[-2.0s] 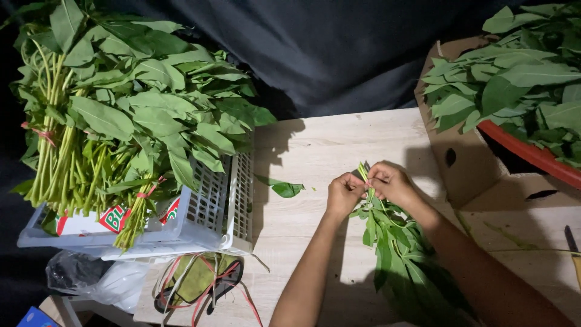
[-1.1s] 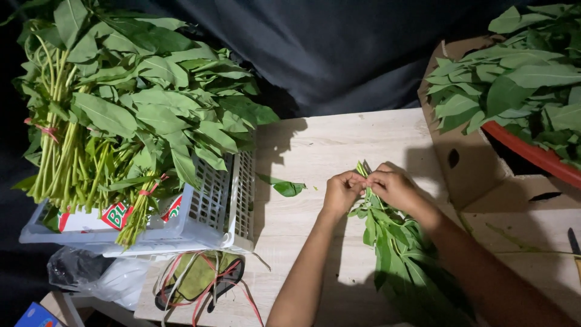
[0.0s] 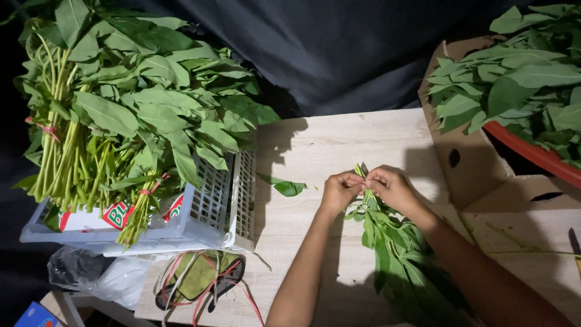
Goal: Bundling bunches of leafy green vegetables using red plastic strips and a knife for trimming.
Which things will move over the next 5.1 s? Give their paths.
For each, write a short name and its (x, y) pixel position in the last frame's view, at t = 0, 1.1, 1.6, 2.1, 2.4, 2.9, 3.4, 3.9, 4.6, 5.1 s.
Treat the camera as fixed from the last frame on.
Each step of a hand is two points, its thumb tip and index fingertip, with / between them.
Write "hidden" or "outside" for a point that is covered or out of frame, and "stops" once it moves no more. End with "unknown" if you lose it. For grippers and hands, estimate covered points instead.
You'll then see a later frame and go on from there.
bunch of leafy greens: (393, 238) (393, 239) (393, 239) (392, 242) (391, 242) (391, 240) (394, 239) (397, 239) (402, 223) (399, 167)
left hand: (364, 188)/(364, 181) (367, 189)/(368, 187) (362, 189)/(364, 190) (361, 183)/(367, 184) (364, 186)/(366, 185) (365, 192)/(363, 192) (365, 194)/(365, 195) (356, 186)/(353, 178) (352, 182)/(356, 169) (324, 162)/(323, 149)
right hand: (371, 180)/(367, 178) (376, 188)/(375, 195) (372, 181)/(370, 181) (367, 192)/(370, 191) (368, 186)/(368, 180) (381, 181)/(382, 182) (383, 178)/(387, 180) (385, 179)/(382, 183) (358, 168)/(359, 162) (356, 161)/(351, 138)

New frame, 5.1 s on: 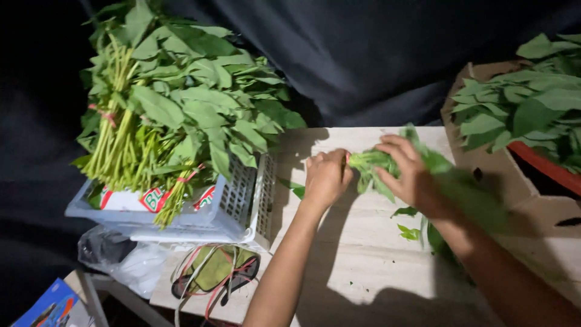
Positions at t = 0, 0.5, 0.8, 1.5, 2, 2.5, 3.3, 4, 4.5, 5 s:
bunch of leafy greens: (422, 177) (302, 61) (173, 62) (143, 89) (135, 85) (145, 86) (136, 89) hidden hidden hidden
red plastic strip: (227, 277) (227, 277) (227, 277) (227, 277) (227, 277) (227, 277) (227, 277) (227, 277) (210, 306) (221, 290)
white plastic strip: (192, 277) (192, 277) (192, 277) (192, 277) (192, 277) (192, 277) (192, 277) (192, 277) (192, 277) (180, 309)
left hand: (347, 169)/(346, 157) (236, 117)/(228, 104) (144, 112)/(133, 102) (142, 181)/(127, 176) (168, 132)/(124, 110) (178, 143)/(154, 136) (179, 153)/(147, 129) (302, 239)/(304, 237) (229, 261)/(227, 263) (211, 259)/(216, 256)
right hand: (378, 169)/(375, 147) (343, 96)/(369, 55) (250, 46)/outside (172, 80)/(179, 51) (182, 91)/(182, 66) (196, 99)/(195, 77) (237, 122)/(241, 102) (309, 230)/(303, 230) (316, 264)/(314, 265) (300, 271)/(295, 267)

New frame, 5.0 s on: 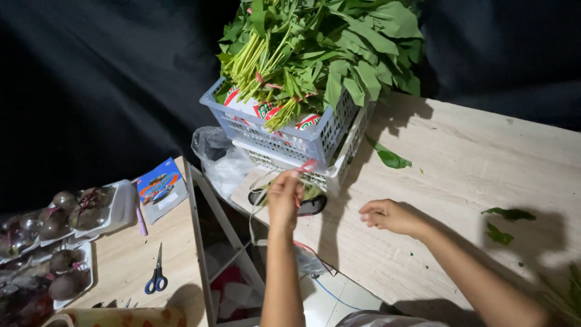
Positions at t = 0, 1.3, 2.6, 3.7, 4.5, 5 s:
red plastic strip: (298, 200) (376, 186) (439, 193) (526, 195) (568, 209) (567, 102)
white plastic strip: (258, 204) (298, 230) (436, 227) (486, 231) (516, 226) (563, 185)
left hand: (295, 174)/(299, 173) (312, 229)/(311, 240) (417, 140)/(419, 152) (513, 101)/(508, 113) (573, 80)/(571, 81) outside
right hand: (366, 217)/(360, 214) (408, 186)/(397, 184) (432, 153)/(431, 157) (507, 110)/(489, 133) (518, 122)/(508, 144) (550, 118)/(538, 148)

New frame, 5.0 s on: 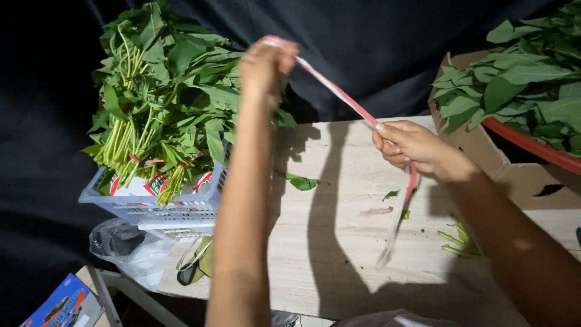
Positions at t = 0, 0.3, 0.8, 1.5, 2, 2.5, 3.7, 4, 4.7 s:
red plastic strip: (368, 118) (320, 94) (307, 124) (309, 86) (360, 106) (356, 115) (401, 138) (389, 133) (405, 101)
white plastic strip: (399, 173) (382, 129) (295, 112) (346, 98) (389, 109) (374, 111) (409, 144) (409, 159) (400, 216)
yellow-handled knife: hidden hidden outside outside outside outside (434, 111) (436, 106) (469, 75)
left hand: (281, 49)/(284, 44) (186, 30)/(188, 32) (141, 54)/(143, 60) (260, 15)/(257, 24) (322, 19)/(315, 23) (324, 24)/(320, 27) (386, 78)/(384, 64) (374, 76)/(369, 67) (393, 122)/(393, 118)
right hand: (377, 125)/(380, 148) (393, 131)/(400, 150) (422, 162)/(436, 177) outside outside outside (404, 118)/(402, 115) (410, 111)/(417, 98) (434, 74)/(430, 75)

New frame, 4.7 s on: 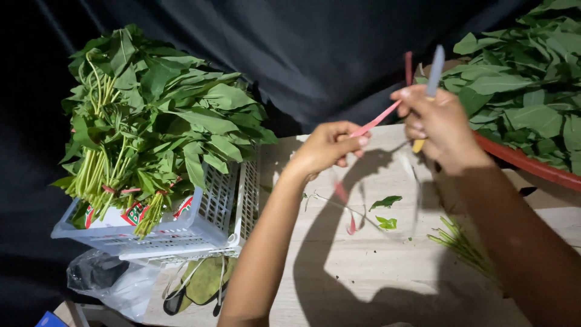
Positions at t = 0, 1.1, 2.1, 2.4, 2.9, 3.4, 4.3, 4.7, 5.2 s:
red plastic strip: (377, 120) (342, 130) (333, 165) (351, 160) (342, 162) (345, 167) (349, 144) (352, 133) (355, 136)
yellow-handled knife: (428, 100) (390, 158) (367, 151) (368, 145) (371, 140) (378, 129) (390, 116) (406, 117) (375, 180)
left hand: (367, 141)/(367, 136) (327, 136)/(329, 141) (354, 145)/(355, 152) (358, 151)/(364, 163) (349, 144)/(356, 159) (356, 143)/(364, 153) (347, 166)/(351, 170) (332, 148)/(340, 153) (343, 146)/(349, 152)
right hand: (402, 93)/(399, 95) (387, 134)/(381, 154) (366, 149)/(349, 135) (371, 149)/(356, 125) (369, 143)/(368, 138) (370, 134)/(368, 143) (377, 117)/(374, 120) (417, 105)/(388, 107) (369, 178)/(353, 164)

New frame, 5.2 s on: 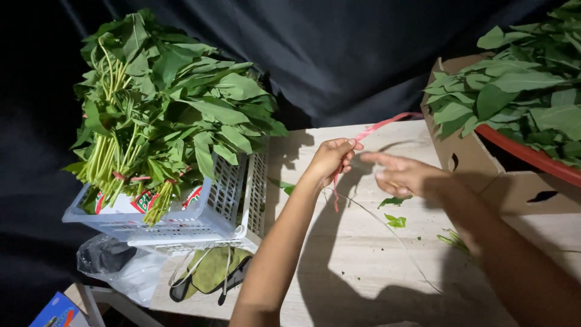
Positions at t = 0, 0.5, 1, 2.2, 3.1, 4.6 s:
red plastic strip: (368, 132) (363, 145) (359, 168) (315, 184) (308, 185) (330, 176)
white plastic strip: (392, 231) (392, 231) (392, 231) (392, 231) (366, 195) (360, 127)
yellow-handled knife: (389, 177) (389, 161) (373, 154) (405, 178) (381, 207) (405, 213)
left hand: (355, 141)/(361, 147) (359, 147)/(364, 154) (358, 147)/(364, 156) (326, 164)/(326, 171) (350, 160)/(353, 165) (364, 133)/(361, 116)
right hand: (381, 175)/(365, 160) (382, 153)/(370, 138) (376, 159)/(364, 142) (396, 186)/(399, 188) (376, 212)/(380, 210) (378, 139)/(374, 133)

